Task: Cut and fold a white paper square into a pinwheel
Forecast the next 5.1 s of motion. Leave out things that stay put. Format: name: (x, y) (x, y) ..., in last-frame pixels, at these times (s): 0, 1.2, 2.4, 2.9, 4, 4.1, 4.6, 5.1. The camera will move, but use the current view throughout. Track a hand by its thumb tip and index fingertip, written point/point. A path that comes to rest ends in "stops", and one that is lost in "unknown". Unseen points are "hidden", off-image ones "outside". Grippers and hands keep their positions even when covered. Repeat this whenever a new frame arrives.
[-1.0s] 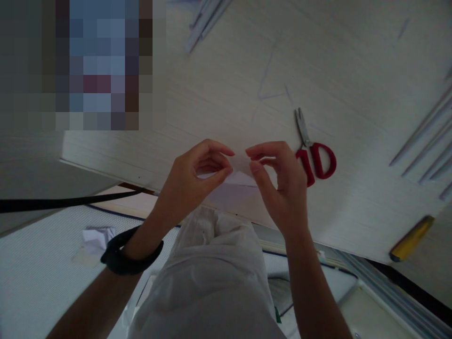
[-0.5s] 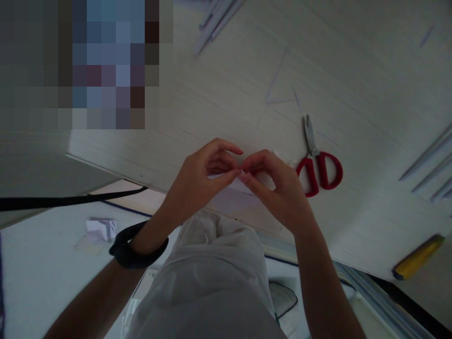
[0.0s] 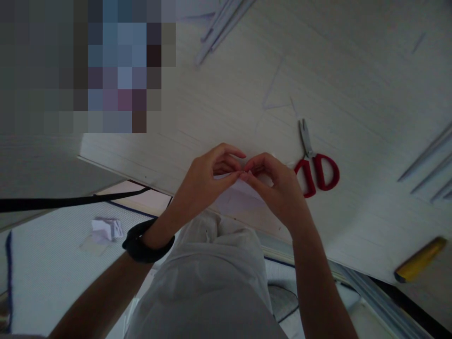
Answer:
left hand: (245, 175)/(246, 159) (242, 173)/(241, 158) (245, 175)/(246, 166) (252, 176)/(248, 178) (243, 173)/(239, 178) (239, 169)/(235, 174) (236, 169)/(230, 163) (242, 191)/(245, 187)
right hand: (240, 173)/(245, 172) (240, 175)/(245, 173) (252, 172)/(252, 176) (254, 167)/(254, 172) (266, 167)/(261, 171) (269, 170)/(264, 174) (265, 174)/(267, 170) (251, 181)/(254, 171)

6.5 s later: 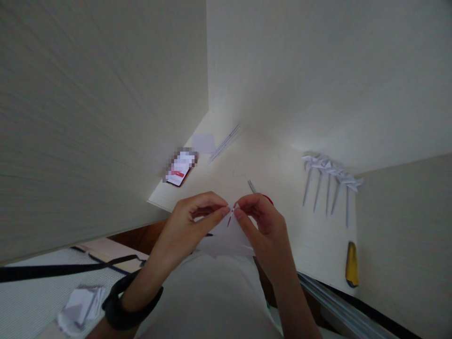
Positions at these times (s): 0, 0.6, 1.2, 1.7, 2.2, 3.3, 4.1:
white paper square with diagonal slits: (227, 234) (240, 223) (267, 232) (273, 238) (272, 243) (267, 251) (266, 251)
left hand: (231, 207)/(229, 215) (245, 197)/(244, 203) (274, 206)/(272, 212) (282, 210)/(278, 216) (280, 218)/(275, 223) (271, 228)/(272, 230) (271, 230)/(267, 232)
right hand: (236, 209)/(237, 211) (251, 200)/(250, 190) (282, 209)/(283, 201) (287, 215)/(284, 213) (281, 216)/(279, 217) (271, 224)/(275, 225) (275, 227)/(277, 231)

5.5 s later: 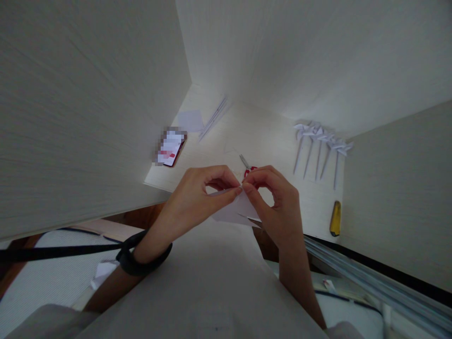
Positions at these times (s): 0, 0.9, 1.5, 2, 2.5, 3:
white paper square with diagonal slits: (234, 208) (229, 249) (234, 255) (235, 249) (234, 239) (233, 231)
left hand: (243, 188)/(241, 194) (249, 219)/(240, 215) (253, 225)/(246, 224) (252, 218)/(251, 216) (251, 206)/(245, 207) (248, 200)/(247, 203)
right hand: (245, 185)/(244, 189) (244, 212)/(247, 213) (253, 218)/(253, 220) (254, 209)/(254, 215) (250, 203)/(253, 203) (248, 196)/(252, 201)

